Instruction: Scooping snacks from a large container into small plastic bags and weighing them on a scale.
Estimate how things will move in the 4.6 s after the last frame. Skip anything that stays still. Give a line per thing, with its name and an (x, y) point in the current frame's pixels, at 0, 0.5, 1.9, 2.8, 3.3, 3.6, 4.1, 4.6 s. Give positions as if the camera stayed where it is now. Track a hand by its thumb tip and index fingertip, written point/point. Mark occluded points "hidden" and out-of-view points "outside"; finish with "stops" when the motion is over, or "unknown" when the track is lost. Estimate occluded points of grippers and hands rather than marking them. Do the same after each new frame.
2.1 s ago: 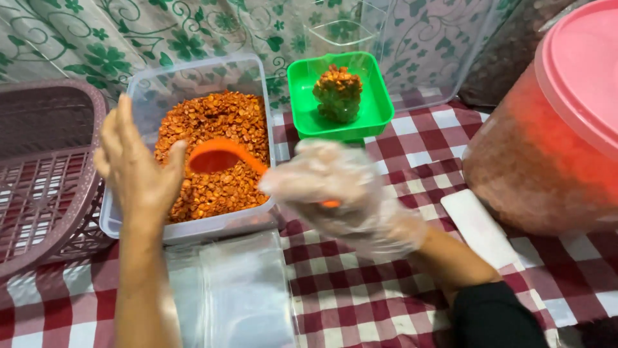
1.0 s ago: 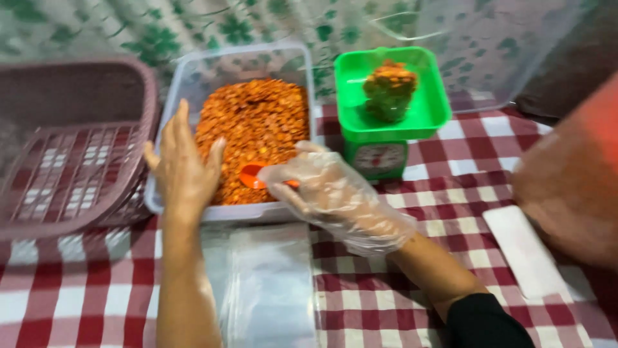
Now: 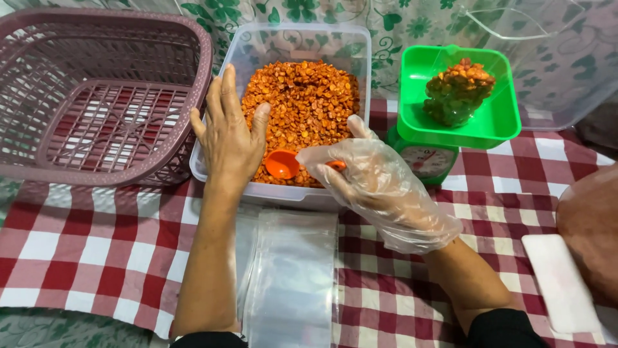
orange plastic scoop: (295, 163) (304, 168) outside outside (370, 136) (362, 159) (368, 156) (425, 166)
right hand: (324, 171)/(311, 167) (343, 157)/(328, 157) outside outside (366, 157)/(365, 146) (347, 156)/(350, 151) (349, 166)/(356, 162) (582, 36)/outside

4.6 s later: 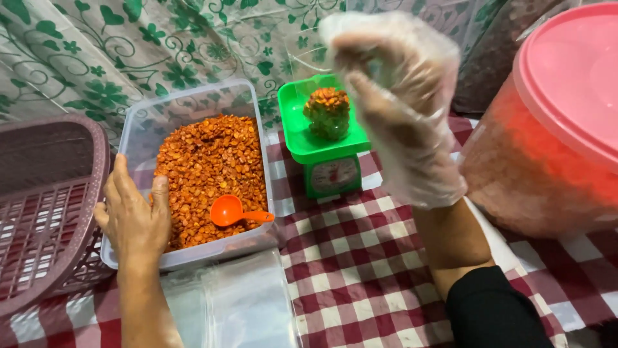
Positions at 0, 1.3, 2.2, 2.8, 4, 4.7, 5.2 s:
small clear zip bag of snacks: (326, 102) (326, 102) (326, 102) (332, 106) (329, 102) (330, 89) (339, 90)
left hand: (160, 177)/(119, 157) (162, 175)/(126, 154) (315, 101)/(275, 48) (303, 97)/(304, 83) (298, 86)/(299, 83) (302, 82)/(301, 81) (306, 91)/(305, 90)
right hand: (337, 72)/(326, 50) (371, 95)/(374, 84) (351, 89)/(352, 71) (359, 88)/(352, 82) (349, 87)/(348, 75) (353, 92)/(364, 80) (361, 92)/(378, 89)

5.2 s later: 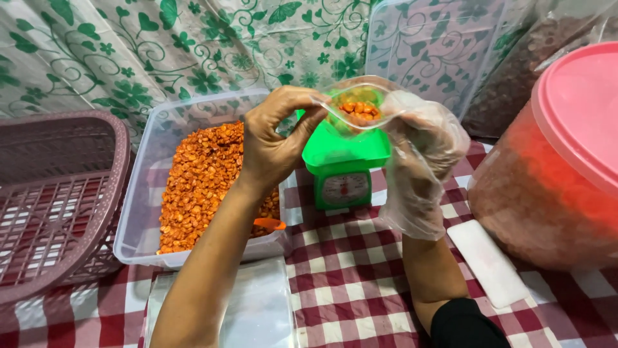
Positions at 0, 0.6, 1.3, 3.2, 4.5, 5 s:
small clear zip bag of snacks: (357, 110) (340, 211) (342, 230) (343, 237) (343, 245) (345, 240)
left hand: (329, 110)/(328, 109) (323, 205)/(328, 202) (323, 231)/(323, 213) (334, 233)/(331, 227) (336, 234)/(336, 235) (334, 231)/(333, 225)
right hand: (380, 115)/(396, 113) (371, 187)/(371, 176) (383, 219)/(370, 208) (394, 195)/(370, 204) (384, 221)/(378, 221) (386, 213)/(380, 205)

